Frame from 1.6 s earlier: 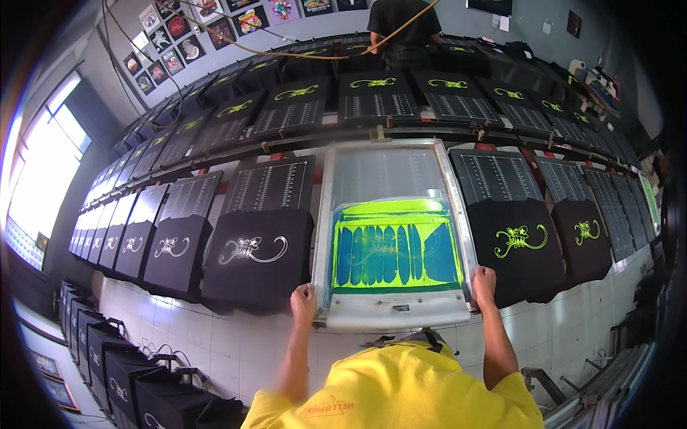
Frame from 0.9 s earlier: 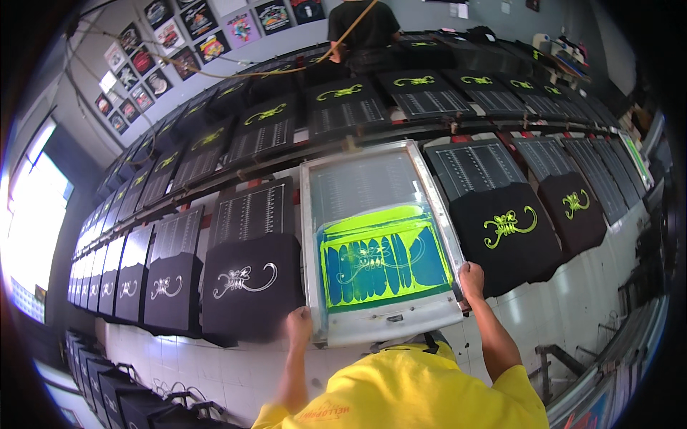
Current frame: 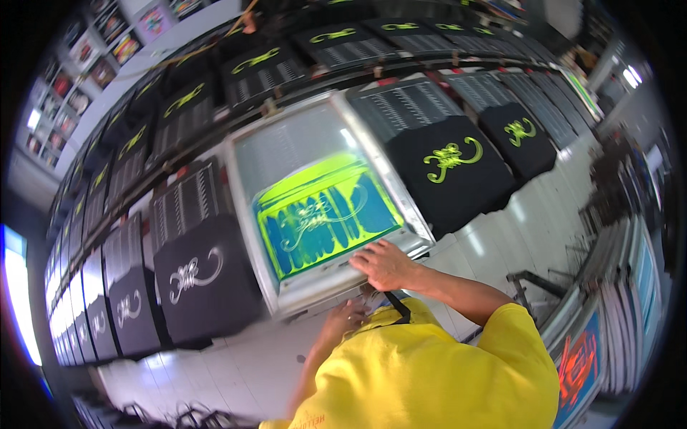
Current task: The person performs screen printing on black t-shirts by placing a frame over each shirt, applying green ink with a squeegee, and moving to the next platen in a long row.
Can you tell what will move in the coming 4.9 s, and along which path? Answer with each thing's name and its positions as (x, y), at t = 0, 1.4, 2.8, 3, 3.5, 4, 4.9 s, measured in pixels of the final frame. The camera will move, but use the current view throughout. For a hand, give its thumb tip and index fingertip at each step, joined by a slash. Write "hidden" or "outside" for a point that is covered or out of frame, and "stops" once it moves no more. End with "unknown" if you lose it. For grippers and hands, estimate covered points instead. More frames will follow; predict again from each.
metal-handled squeegee: (346, 275) (319, 195) (355, 271) (356, 272) (356, 273) (353, 272) (350, 270)
left hand: (353, 300)/(364, 304) (359, 287)/(363, 302) (260, 295)/(257, 291) (266, 291)/(266, 292) (266, 291)/(263, 290) (307, 316)/(304, 290) (294, 297)/(295, 282)
right hand: (371, 273)/(355, 261) (341, 194)/(338, 186) (420, 210)/(419, 206) (421, 210)/(419, 207) (417, 210)/(418, 209) (420, 265)/(400, 244) (411, 247)/(403, 241)

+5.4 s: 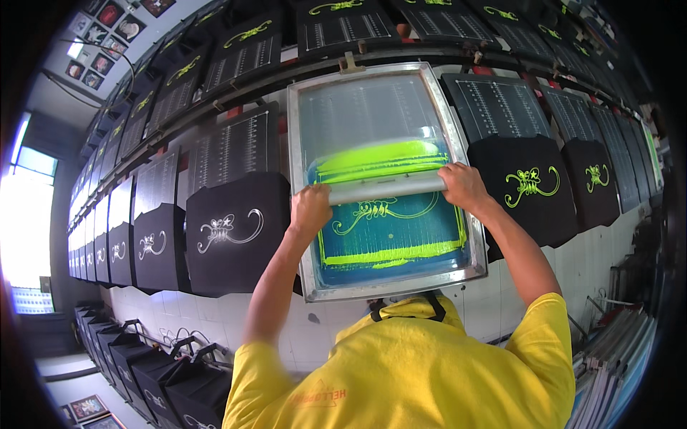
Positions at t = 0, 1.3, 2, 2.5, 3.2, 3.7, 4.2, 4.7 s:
aluminum screen printing frame: (381, 177) (381, 177) (381, 177) (381, 177) (381, 177) (377, 181) (296, 194) (249, 204)
metal-handled squeegee: (384, 188) (386, 193) (393, 243) (395, 274) (395, 273) (395, 282) (312, 294) (258, 286)
left hand: (322, 201)/(325, 193) (324, 208)/(327, 197) (322, 258)/(328, 246) (332, 295)/(340, 271) (299, 255)/(299, 255) (294, 259)/(295, 258) (228, 272)/(233, 270) (194, 265)/(196, 264)
right hand: (450, 185)/(447, 180) (451, 190)/(447, 184) (461, 239)/(457, 231) (441, 288)/(450, 262) (480, 219)/(477, 224) (486, 224)/(482, 235) (414, 241)/(413, 253) (337, 243)/(340, 251)

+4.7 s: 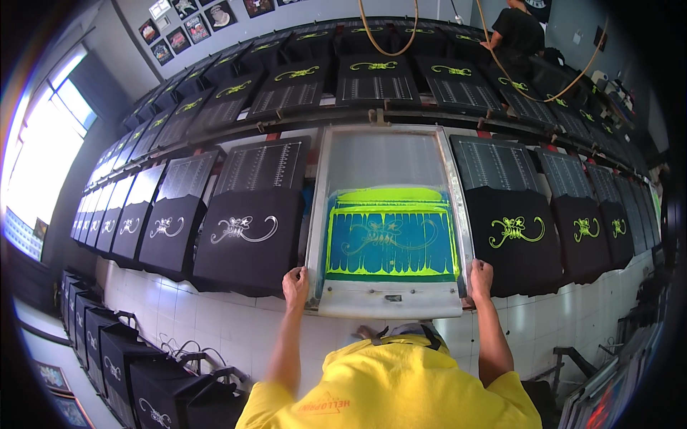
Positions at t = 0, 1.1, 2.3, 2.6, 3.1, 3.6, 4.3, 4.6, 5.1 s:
metal-handled squeegee: (392, 298) (386, 297) (382, 290) (385, 247) (389, 198) (391, 243) (389, 295) stops
left hand: (304, 268)/(300, 268) (305, 267)/(305, 269) (379, 310)/(389, 318) (387, 310)/(397, 323) (388, 311)/(384, 327) (389, 309)/(384, 325) (386, 326)/(386, 328) (306, 274)/(309, 273) (302, 275)/(300, 280)
right hand: (476, 260)/(472, 268) (470, 261)/(467, 267) (405, 297)/(401, 284) (406, 259)/(405, 245) (407, 205)/(408, 194) (409, 252)/(409, 239) (395, 318)/(403, 292) (471, 265)/(473, 257) (471, 266)/(469, 265)

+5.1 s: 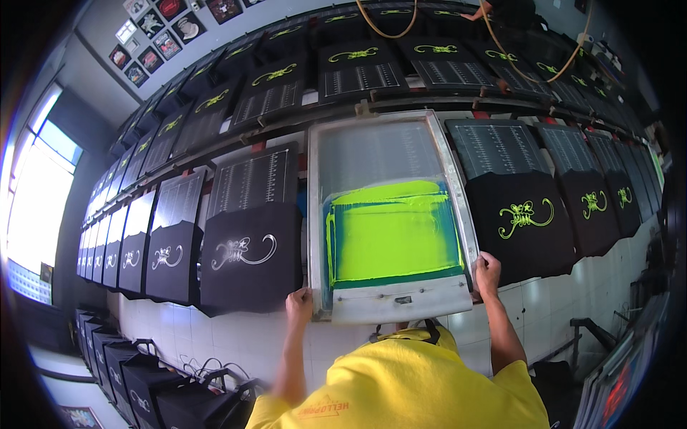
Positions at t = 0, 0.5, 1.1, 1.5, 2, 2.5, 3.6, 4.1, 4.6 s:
metal-handled squeegee: (401, 301) (401, 300) (397, 282) (398, 293) (393, 233) (394, 248) (387, 213) (394, 281) (396, 297)
left hand: (309, 289)/(307, 294) (331, 305)/(322, 286) (335, 293)/(343, 282) (335, 304)/(342, 290) (331, 246)/(338, 234) (328, 261)/(334, 247) (328, 225)/(333, 216) (330, 290)/(337, 278) (336, 317)/(344, 297)
right hand: (481, 256)/(479, 255) (465, 278)/(474, 258) (462, 281)/(459, 269) (462, 293)/(459, 283) (453, 233)/(448, 227) (456, 244)/(452, 238) (447, 210)/(444, 205) (458, 278)/(455, 270) (443, 311)/(449, 289)

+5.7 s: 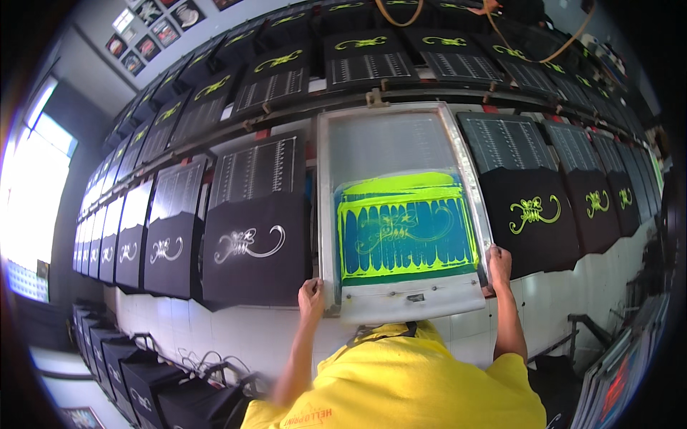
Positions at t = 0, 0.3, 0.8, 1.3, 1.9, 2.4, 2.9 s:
right hand: (494, 245)/(491, 258) (503, 252)/(501, 260) (495, 249)/(494, 260) (491, 243)/(488, 252) (489, 245)/(485, 253) (488, 244)/(486, 252) (481, 252)/(485, 244)

